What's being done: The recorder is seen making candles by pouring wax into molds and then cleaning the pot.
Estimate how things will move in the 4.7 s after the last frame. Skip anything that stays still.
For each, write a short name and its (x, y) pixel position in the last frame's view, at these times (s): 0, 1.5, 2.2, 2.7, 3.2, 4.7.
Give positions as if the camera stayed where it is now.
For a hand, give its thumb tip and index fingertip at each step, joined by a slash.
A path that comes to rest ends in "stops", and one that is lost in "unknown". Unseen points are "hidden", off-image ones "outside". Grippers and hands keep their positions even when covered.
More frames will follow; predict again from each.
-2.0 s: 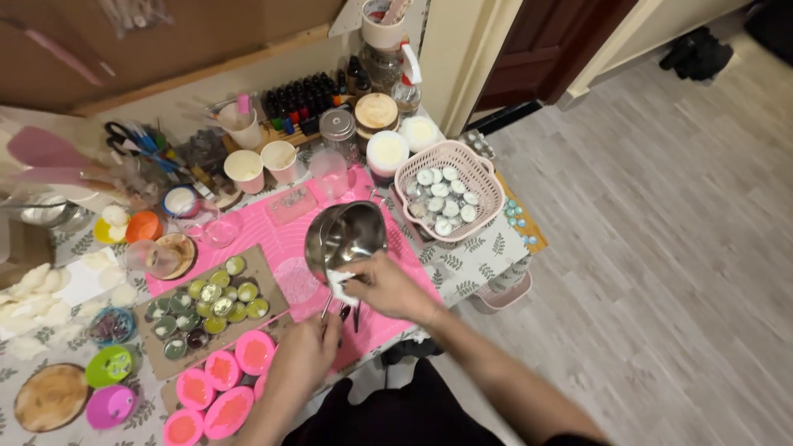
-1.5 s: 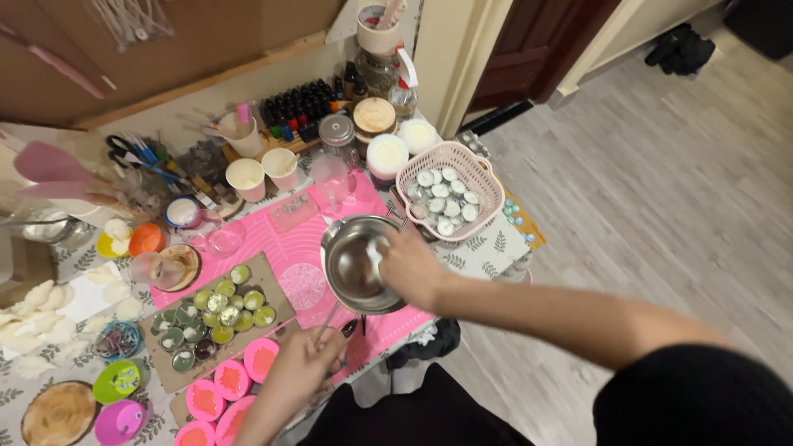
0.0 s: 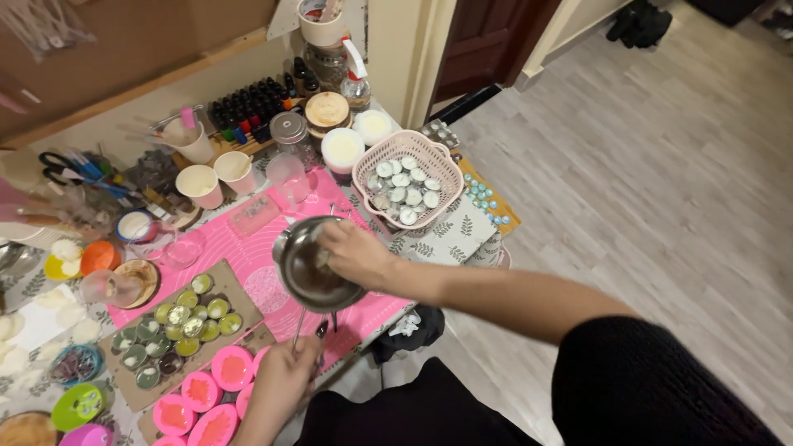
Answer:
stainless steel melting pot: (321, 263) (333, 269) (348, 265) (316, 262) (340, 266) (356, 283)
white paper tissue: (322, 249) (306, 286) (363, 248) (350, 278) (366, 279) (372, 263)
left hand: (318, 339)/(316, 367) (342, 345)/(343, 365) (334, 349)/(328, 374) (325, 348)/(326, 373) (345, 352)/(347, 378) (343, 363)/(342, 386)
right hand: (339, 266)/(337, 260) (314, 282)/(307, 288) (381, 271)/(376, 266) (378, 295)/(350, 286) (389, 298)/(363, 284) (385, 292)/(373, 286)

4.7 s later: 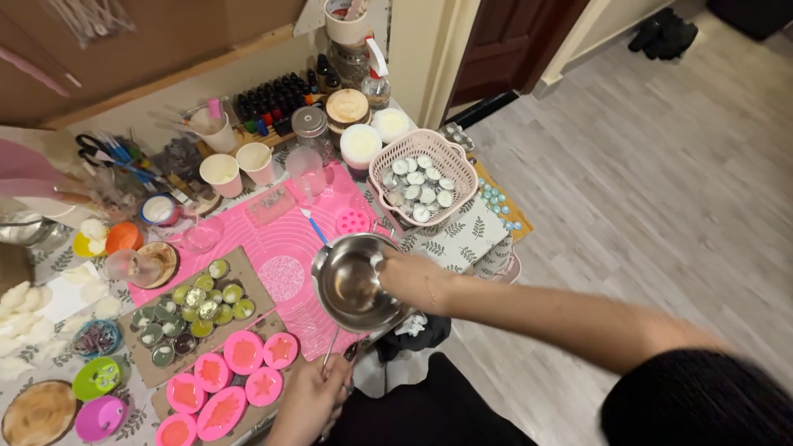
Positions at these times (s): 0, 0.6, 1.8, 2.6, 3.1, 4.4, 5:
stainless steel melting pot: (362, 282) (380, 282) (350, 247) (385, 275) (353, 261) (336, 251) (353, 273)
white paper tissue: (378, 263) (359, 303) (330, 258) hidden hidden (315, 292) (359, 247)
left hand: (346, 360)/(343, 383) (355, 367)/(349, 389) (351, 328)/(349, 347) (354, 345)/(345, 372) (353, 336)/(349, 364) (338, 333)/(334, 352) (327, 354)/(324, 382)
right hand: (389, 292)/(378, 286) (372, 310)/(372, 306) (337, 256)/(328, 259) (387, 263)/(384, 260) (360, 273)/(351, 270) (321, 275)/(317, 276) (376, 275)/(373, 272)

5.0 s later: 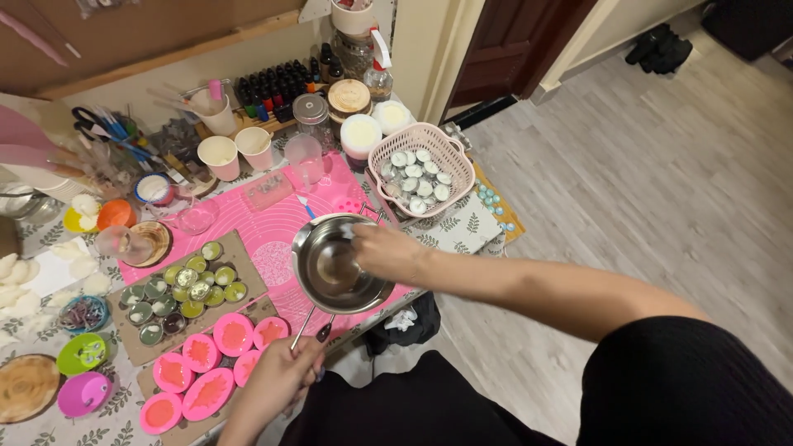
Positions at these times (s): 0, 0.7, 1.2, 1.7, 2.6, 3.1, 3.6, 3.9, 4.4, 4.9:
stainless steel melting pot: (344, 263) (337, 265) (340, 258) (339, 265) (333, 275) (336, 268) (331, 241) (327, 244) (359, 260) (343, 255)
white paper tissue: (351, 235) (300, 268) (306, 271) (320, 294) (304, 289) (314, 252) (311, 251) (309, 270) (324, 252) (336, 237)
left hand: (316, 343)/(313, 371) (336, 341)/(333, 375) (338, 338)/(341, 365) (322, 330)/(352, 333) (318, 333)/(346, 368) (320, 330)/(348, 367) (327, 315)/(346, 347) (315, 309)/(338, 349) (317, 313)/(332, 362) (309, 316)/(328, 360)
right hand: (367, 264)/(364, 261) (305, 276)/(308, 272) (318, 288)/(313, 275) (330, 294)/(321, 290) (323, 295)/(321, 291) (327, 273)/(318, 263) (318, 241)/(309, 237) (328, 272)/(318, 263) (364, 252)/(355, 243) (353, 267)/(341, 256)

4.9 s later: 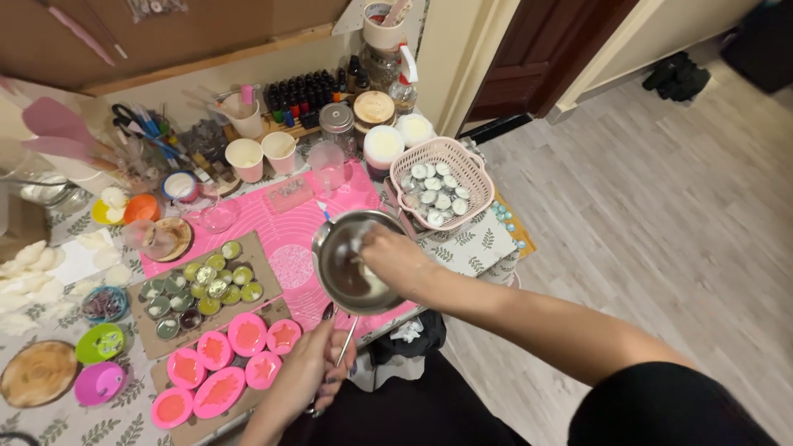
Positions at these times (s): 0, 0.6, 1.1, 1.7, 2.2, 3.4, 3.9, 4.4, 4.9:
stainless steel melting pot: (364, 261) (361, 263) (358, 254) (363, 256) (363, 252) (344, 257) (382, 273) (369, 263) (372, 275)
white paper tissue: (358, 243) (353, 250) (337, 264) (362, 229) (338, 283) (323, 267) (378, 238) (363, 251) (351, 301)
left hand: (329, 319)/(346, 364) (333, 320)/(350, 367) (343, 313)/(361, 358) (324, 312)/(335, 363) (324, 308)/(336, 360) (328, 316)/(347, 359) (328, 320)/(334, 367) (334, 324)/(346, 373) (346, 329)/(356, 374)
right hand: (372, 273)/(362, 262) (359, 267)/(357, 260) (342, 264)/(332, 261) (394, 255)/(391, 246) (357, 288)/(344, 282) (326, 266)/(321, 264) (402, 270)/(390, 256) (372, 282)/(366, 272) (355, 302)/(353, 295)

